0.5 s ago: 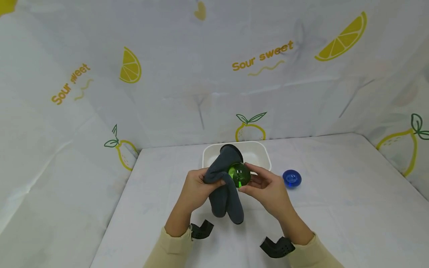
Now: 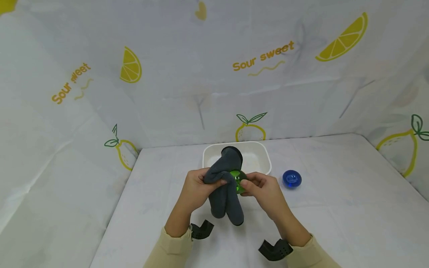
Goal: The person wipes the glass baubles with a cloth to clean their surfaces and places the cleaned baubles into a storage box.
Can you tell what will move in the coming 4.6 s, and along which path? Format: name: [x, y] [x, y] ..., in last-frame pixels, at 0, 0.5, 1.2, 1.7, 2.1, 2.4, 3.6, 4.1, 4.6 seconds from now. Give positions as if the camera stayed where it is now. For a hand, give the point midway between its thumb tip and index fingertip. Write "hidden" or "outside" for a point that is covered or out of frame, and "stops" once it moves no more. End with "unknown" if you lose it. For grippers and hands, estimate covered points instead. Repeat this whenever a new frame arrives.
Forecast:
right hand: [245, 181] [242, 187] [242, 183] [248, 181] [248, 179] [247, 180] [248, 182] [252, 175] [250, 177]

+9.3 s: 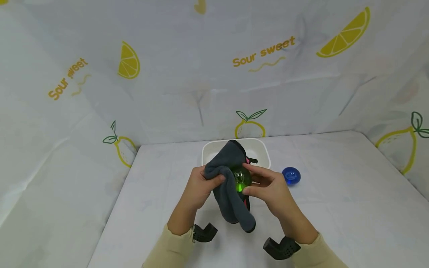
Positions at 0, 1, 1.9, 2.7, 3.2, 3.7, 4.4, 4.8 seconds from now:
dark gray cleaning cloth: [226, 182] [227, 177] [226, 177] [190, 156] [182, 171] [181, 169] stops
green glass bauble: [241, 179] [245, 175] [242, 172] [244, 161] [235, 162] [223, 158] [212, 152] [215, 152]
left hand: [231, 176] [237, 183] [236, 177] [194, 156] [193, 177] stops
right hand: [248, 178] [252, 173] [250, 172] [252, 160] [239, 162] [228, 157] [223, 156] [244, 151]

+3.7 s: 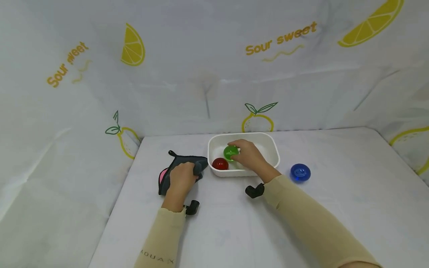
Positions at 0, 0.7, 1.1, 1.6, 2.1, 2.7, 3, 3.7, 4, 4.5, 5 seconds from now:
dark gray cleaning cloth: [186, 164] [186, 164] [186, 163] [191, 167] [184, 169] [207, 159] [239, 177] stops
green glass bauble: [231, 153] [220, 147] [224, 148] stops
blue glass bauble: [300, 173] [300, 173] [300, 173] [301, 172] [299, 175] [290, 168] [260, 178] [251, 180] [253, 180] stops
left hand: [201, 174] [201, 174] [202, 174] [197, 173] [188, 165] [204, 161] [240, 175] [245, 184] [241, 181] [238, 179] [243, 186]
right hand: [235, 153] [230, 151] [254, 147] [305, 165] [306, 175] [295, 168] [267, 181] [257, 180] [258, 177] [258, 182] [266, 181]

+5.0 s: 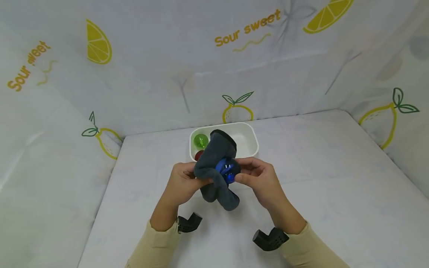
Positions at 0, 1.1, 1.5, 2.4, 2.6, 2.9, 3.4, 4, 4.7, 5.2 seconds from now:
dark gray cleaning cloth: [211, 169] [210, 169] [212, 172] [210, 177] [214, 177] [218, 175] [218, 172] [213, 173] [215, 166] [218, 160]
blue glass bauble: [228, 170] [227, 167] [227, 173] [225, 178] [226, 179] [229, 181] [228, 179] [226, 176] stops
left hand: [218, 176] [218, 176] [218, 178] [216, 181] [219, 183] [224, 181] [224, 175] [219, 179] [228, 177] [233, 177]

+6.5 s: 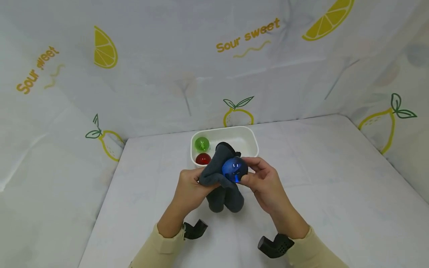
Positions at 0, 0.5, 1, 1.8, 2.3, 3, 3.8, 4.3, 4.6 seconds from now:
dark gray cleaning cloth: [217, 177] [216, 177] [218, 180] [218, 173] [216, 172] [204, 159] [226, 170] [223, 174] [222, 175]
blue glass bauble: [235, 170] [232, 177] [233, 179] [233, 176] [232, 173] [223, 186] [242, 167] [238, 169] [236, 172]
left hand: [226, 180] [227, 181] [230, 185] [222, 170] [220, 168] [211, 161] [224, 165] [231, 174] [230, 177]
right hand: [246, 171] [238, 180] [239, 179] [235, 177] [236, 176] [228, 187] [250, 168] [246, 174] [245, 176]

